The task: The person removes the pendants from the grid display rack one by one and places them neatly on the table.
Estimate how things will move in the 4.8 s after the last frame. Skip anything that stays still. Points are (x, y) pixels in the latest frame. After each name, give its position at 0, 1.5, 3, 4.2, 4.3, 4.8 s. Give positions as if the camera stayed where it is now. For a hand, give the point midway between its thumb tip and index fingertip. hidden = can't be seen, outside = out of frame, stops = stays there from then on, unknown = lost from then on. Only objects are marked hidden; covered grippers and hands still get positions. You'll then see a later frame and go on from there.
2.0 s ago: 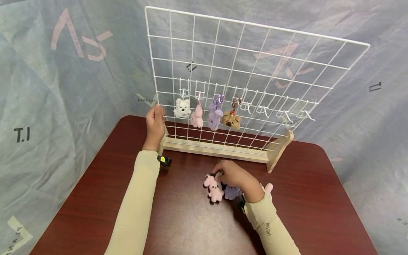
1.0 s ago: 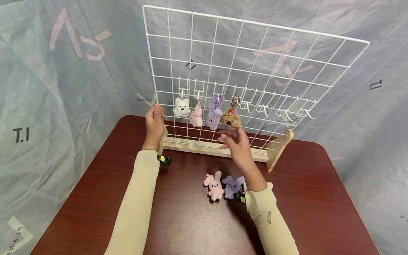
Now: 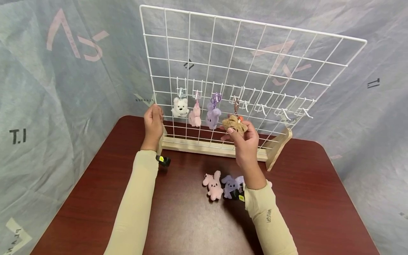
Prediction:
brown plush animal pendant: (234, 125) (221, 136) (204, 159) (196, 181) (195, 181) (195, 188)
right hand: (234, 128) (220, 139) (204, 161) (201, 179) (200, 181) (200, 186)

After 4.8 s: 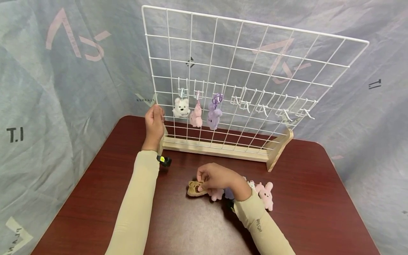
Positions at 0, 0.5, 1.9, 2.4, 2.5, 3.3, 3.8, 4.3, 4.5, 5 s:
purple plush bunny pendant: (215, 116) (215, 116) (215, 116) (215, 116) (215, 116) (216, 121) (219, 123) (220, 127) (220, 128) (221, 131)
right hand: (201, 186) (201, 186) (210, 135) (213, 121) (213, 120) (217, 123) (223, 123) (225, 129) stops

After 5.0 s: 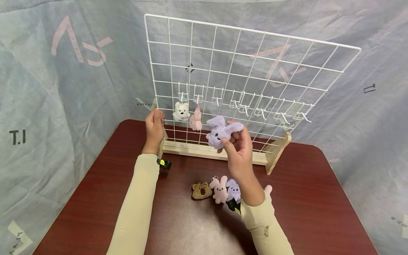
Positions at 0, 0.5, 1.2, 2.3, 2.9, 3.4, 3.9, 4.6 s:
purple plush bunny pendant: (221, 133) (212, 141) (196, 154) (183, 175) (182, 184) (185, 187) (187, 190) (188, 189)
right hand: (225, 131) (219, 136) (202, 148) (187, 172) (186, 178) (187, 181) stops

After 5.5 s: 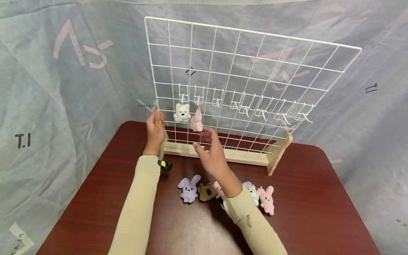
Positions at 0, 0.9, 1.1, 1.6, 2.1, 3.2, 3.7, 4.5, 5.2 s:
pink plush bunny pendant: (196, 121) (196, 121) (194, 121) (193, 122) (187, 133) (189, 136) (186, 148) (175, 169) (173, 186)
right hand: (198, 136) (195, 121) (194, 121) (189, 120) (193, 122) (196, 125) (190, 137) (177, 162) (175, 179)

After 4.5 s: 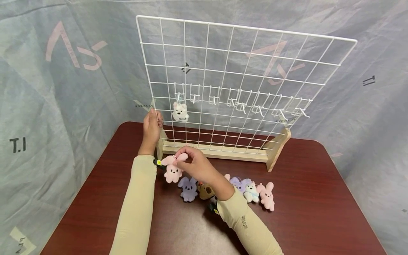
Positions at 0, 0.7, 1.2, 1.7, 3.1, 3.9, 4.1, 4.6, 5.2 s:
pink plush bunny pendant: (173, 169) (172, 187) (176, 189) (180, 191) stops
white plush bear pendant: (180, 112) (180, 112) (180, 112) (180, 112) (180, 112) (178, 113) (175, 113) (169, 112) (168, 116)
right hand: (175, 162) (173, 179) (175, 179) (177, 182) (174, 157) (179, 121) (176, 117) (171, 112) (172, 107)

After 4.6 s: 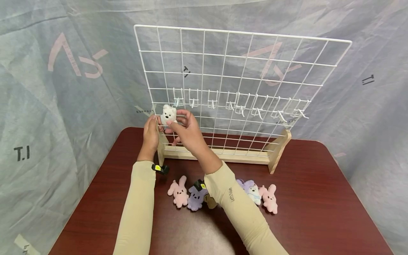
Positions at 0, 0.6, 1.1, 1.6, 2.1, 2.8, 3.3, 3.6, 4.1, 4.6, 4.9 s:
white plush bear pendant: (168, 116) (167, 120) (172, 125) (173, 140) (166, 175) (165, 188) (169, 188) stops
right hand: (171, 116) (172, 112) (175, 118) (176, 135) (166, 171) (163, 186) (167, 185) (167, 186) (170, 189) (172, 187) (170, 185)

